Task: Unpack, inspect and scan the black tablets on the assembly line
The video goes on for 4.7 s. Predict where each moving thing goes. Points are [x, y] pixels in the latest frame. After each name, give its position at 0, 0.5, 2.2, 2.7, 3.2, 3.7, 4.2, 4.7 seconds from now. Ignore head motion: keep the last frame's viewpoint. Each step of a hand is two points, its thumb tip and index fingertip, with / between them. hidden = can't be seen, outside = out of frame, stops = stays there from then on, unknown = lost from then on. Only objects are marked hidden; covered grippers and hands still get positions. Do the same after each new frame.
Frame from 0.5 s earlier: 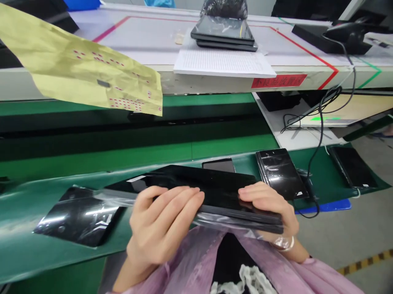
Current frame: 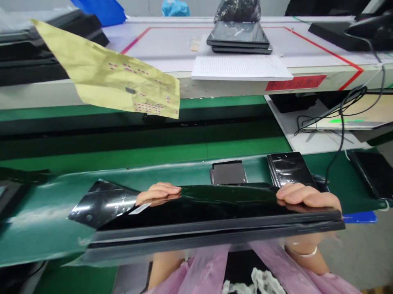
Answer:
stack of film-wrapped black tablets: [218, 229] [229, 221] [234, 226] [239, 227] [245, 194] [229, 191] [226, 188] [232, 201]
film-wrapped black tablet: [218, 208] [230, 205] [225, 208] [230, 206] [240, 184] [232, 187] [259, 184] [232, 177]
left hand: [162, 204]/[168, 196] [197, 227]/[204, 209] unknown
right hand: [322, 221]/[309, 208] [262, 234]/[273, 217] [323, 198]/[306, 199] [309, 204]/[309, 201] [265, 214]/[272, 216] [248, 191]/[249, 188] [274, 192]/[275, 190] [245, 178]/[245, 178]

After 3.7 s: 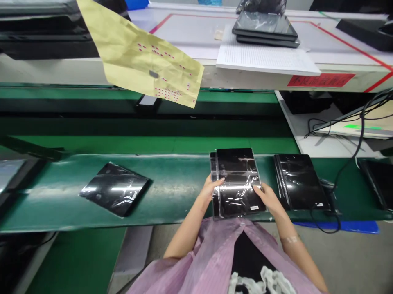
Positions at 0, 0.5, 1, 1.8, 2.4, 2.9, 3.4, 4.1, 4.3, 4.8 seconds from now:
stack of film-wrapped black tablets: [233, 186] [230, 183] [235, 196] [235, 192] stops
film-wrapped black tablet: [238, 181] [265, 181] [238, 172] [235, 171] [235, 171] [235, 171] [235, 171] [231, 170] [227, 173] [271, 197]
black corded barcode scanner: [327, 191] [327, 191] [327, 191] [317, 215] [309, 233] [269, 214] [269, 211] [353, 190] [335, 185] [336, 194]
left hand: [225, 180]/[221, 174] [229, 177]/[222, 172] [215, 195]/[216, 196] [225, 193]/[217, 190] [227, 189]/[217, 185] [226, 188]/[218, 186] [226, 187]/[219, 186] [223, 178]/[217, 180] [219, 181]/[211, 183] [251, 205]/[245, 204]
right hand: [255, 187]/[255, 185] [281, 190]/[281, 189] [252, 174]/[251, 175] unknown

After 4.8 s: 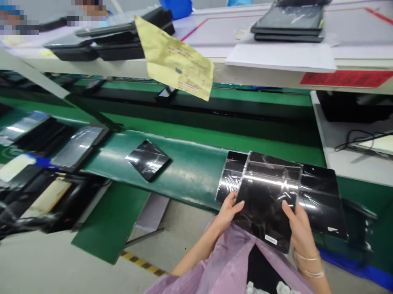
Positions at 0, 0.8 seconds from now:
stack of film-wrapped black tablets: [233, 176] [218, 175]
film-wrapped black tablet: [268, 199] [280, 203]
left hand: [243, 199]/[239, 199] [206, 181]/[202, 181]
right hand: [281, 202]/[283, 192] [292, 206]/[296, 201]

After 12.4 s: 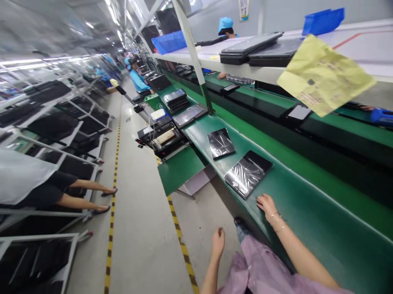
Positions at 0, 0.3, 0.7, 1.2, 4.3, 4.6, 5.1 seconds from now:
stack of film-wrapped black tablets: [248, 174] [248, 173] [249, 173] [248, 176] hidden hidden [241, 180]
film-wrapped black tablet: [220, 143] [220, 143] [220, 143] [219, 143] hidden [244, 166] [242, 159]
yellow sticker sheet: [324, 75] [324, 75] hidden hidden [314, 77] [314, 74] [310, 74]
right hand: [259, 195]/[260, 194] [251, 184]/[251, 187] [251, 180]/[253, 185] [248, 178]/[254, 184] [320, 102]/[327, 104] [331, 87]/[337, 87] [333, 83]/[337, 86]

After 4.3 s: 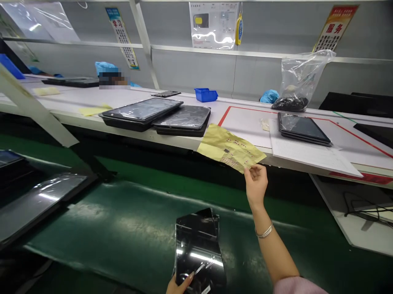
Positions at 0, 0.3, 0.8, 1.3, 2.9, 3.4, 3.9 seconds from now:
film-wrapped black tablet: hidden [198, 251] [193, 246] [155, 212] [193, 186] [187, 98] hidden
yellow sticker sheet: [232, 149] [232, 148] [231, 151] [221, 155] stops
right hand: [246, 170]/[250, 168] [249, 160]/[250, 157] [249, 158]/[251, 158] [236, 203]/[234, 205] [200, 192]/[215, 178] [187, 89]/[189, 97] unknown

